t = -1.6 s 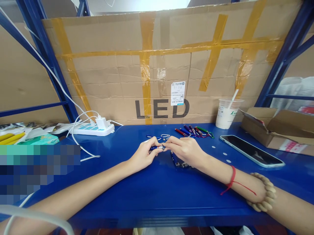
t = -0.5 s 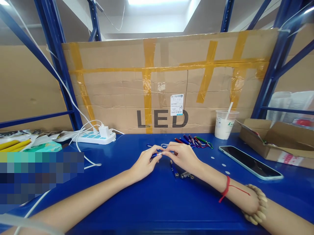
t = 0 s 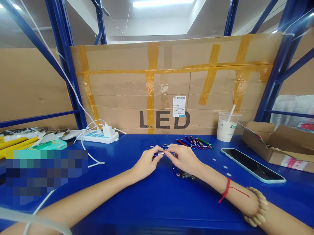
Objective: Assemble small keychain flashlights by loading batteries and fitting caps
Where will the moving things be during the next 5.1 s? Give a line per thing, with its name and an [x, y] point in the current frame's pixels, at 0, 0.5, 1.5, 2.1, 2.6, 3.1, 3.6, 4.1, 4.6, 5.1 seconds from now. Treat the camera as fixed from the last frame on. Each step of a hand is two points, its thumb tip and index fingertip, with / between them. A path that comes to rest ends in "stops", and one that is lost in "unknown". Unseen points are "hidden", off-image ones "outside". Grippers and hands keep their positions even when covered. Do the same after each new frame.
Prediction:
blue flashlight body: [157, 154] [157, 151] [158, 155] [158, 155] [159, 156] [159, 156] [159, 158] [158, 156] [148, 146] [148, 146]
small silver flashlight cap: [163, 152] [163, 149] [164, 155] [164, 153] [165, 155] [164, 156] [164, 158] [164, 154] [170, 149] [172, 147]
left hand: [163, 153]/[165, 154] [161, 150]/[165, 151] [164, 155]/[165, 158] [164, 155]/[166, 153] [164, 155]/[167, 158] [164, 155]/[165, 161] [163, 159]/[162, 161] [163, 155]/[162, 157] [153, 143]/[152, 143] [154, 144]/[152, 144]
right hand: [165, 150]/[167, 158] [165, 150]/[164, 148] [164, 155]/[167, 154] [164, 153]/[167, 155] [165, 158]/[164, 154] [165, 155]/[166, 155] [164, 157]/[165, 158] [164, 153]/[166, 156] [170, 149]/[173, 151] [172, 148]/[173, 149]

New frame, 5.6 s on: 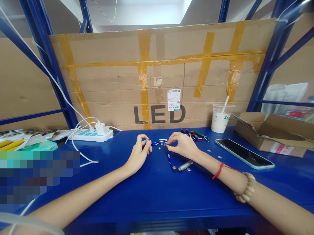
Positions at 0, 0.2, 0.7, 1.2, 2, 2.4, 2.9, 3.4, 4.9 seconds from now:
small silver flashlight cap: [166, 144] [167, 145] [166, 148] [165, 151] stops
left hand: [151, 140]/[149, 140] [151, 140]/[150, 140] [151, 141]/[150, 140] [151, 140]/[150, 140] [151, 140]/[150, 140] [151, 140]/[150, 140] [152, 140]/[151, 140] [154, 141]/[157, 142] [156, 141]/[156, 153]
right hand: [167, 145]/[168, 147] [169, 146]/[169, 147] [169, 148]/[168, 148] [169, 141]/[164, 141] [170, 146]/[171, 147] [168, 147]/[167, 148] [172, 146]/[173, 148] [172, 146]/[172, 148] [171, 147]/[170, 149]

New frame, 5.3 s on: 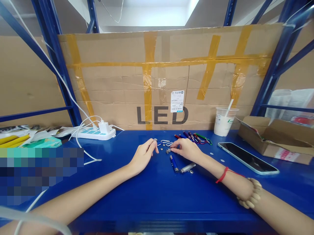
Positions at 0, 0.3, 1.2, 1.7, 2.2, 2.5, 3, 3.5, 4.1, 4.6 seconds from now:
blue flashlight body: [151, 143] [152, 143] [148, 139] [143, 135] [146, 137] stops
silver button battery: hidden [171, 149] [158, 129] [147, 127] [147, 132] [146, 134] [146, 133] [147, 134] [148, 134] [147, 136]
left hand: [156, 140]/[159, 151] [155, 141]/[157, 151] [148, 137]/[154, 140] [142, 134]/[148, 135] [145, 137]/[150, 139] [144, 138]/[150, 140] [144, 138]/[149, 138] [146, 138]/[150, 138] [144, 137]/[150, 135] [143, 137]/[149, 137]
right hand: [172, 149]/[170, 149] [173, 148]/[172, 150] [157, 128]/[161, 130] [146, 125]/[149, 127] [147, 129]/[149, 133] [146, 132]/[148, 135] [146, 133]/[147, 134] [148, 133]/[148, 136] [146, 134]/[149, 138] [146, 137]/[148, 140]

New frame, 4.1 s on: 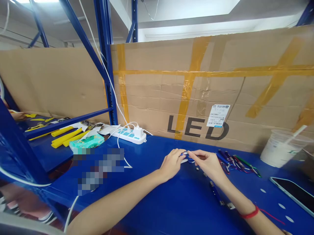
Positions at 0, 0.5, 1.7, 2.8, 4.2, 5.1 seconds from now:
blue flashlight body: [184, 154] [182, 155] [182, 157] [176, 156] stops
silver button battery: [188, 152] [185, 154] [187, 157] [189, 151] [197, 148] [192, 148]
left hand: [184, 155]/[188, 153] [182, 153]/[186, 154] [185, 155]/[189, 159] [184, 155]/[184, 155] [182, 150]/[182, 156] [183, 151]/[185, 155]
right hand: [188, 153]/[187, 155] [186, 155]/[185, 156] [188, 155]/[188, 157] [191, 151]/[189, 151] [197, 146]/[196, 148] [193, 148]/[191, 148]

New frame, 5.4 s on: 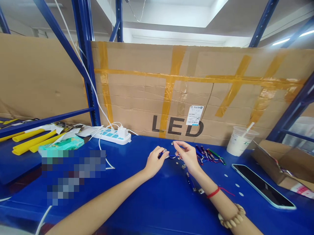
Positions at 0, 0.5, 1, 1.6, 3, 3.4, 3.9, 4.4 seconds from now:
blue flashlight body: [161, 154] [164, 155] [164, 156] [162, 153] [166, 157] [168, 157] [168, 158] [167, 160]
silver button battery: [173, 143] [169, 149] [168, 151] [177, 148] [188, 156] [176, 153] [174, 155] [173, 157]
left hand: [168, 151]/[168, 156] [169, 153]/[170, 157] [168, 155]/[171, 156] [167, 151]/[168, 153] [172, 155]/[172, 159] [173, 156]/[174, 159] [173, 158]/[175, 158] [173, 160]/[174, 161]
right hand: [173, 144]/[172, 143] [170, 150]/[170, 150] [168, 152]/[168, 153] [178, 149]/[177, 151] [188, 155]/[188, 156] [176, 152]/[176, 152] [175, 153]/[175, 154] [173, 157]/[174, 157]

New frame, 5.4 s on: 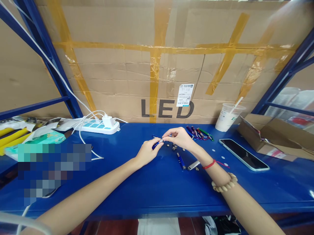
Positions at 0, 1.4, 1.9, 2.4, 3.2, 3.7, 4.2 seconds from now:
blue flashlight body: [156, 144] [159, 140] [157, 140] [159, 143] [157, 143] [152, 140] [150, 139]
left hand: [163, 143]/[165, 143] [160, 141]/[163, 136] [159, 140]/[162, 136] [161, 143]/[166, 142] [161, 141]/[164, 144] [158, 136]/[159, 138] [155, 135]/[157, 136]
right hand: [163, 138]/[163, 138] [161, 138]/[163, 138] [162, 140]/[161, 139] [162, 142]/[162, 141] [162, 138]/[163, 139] [179, 137]/[180, 138] [172, 143]/[173, 143]

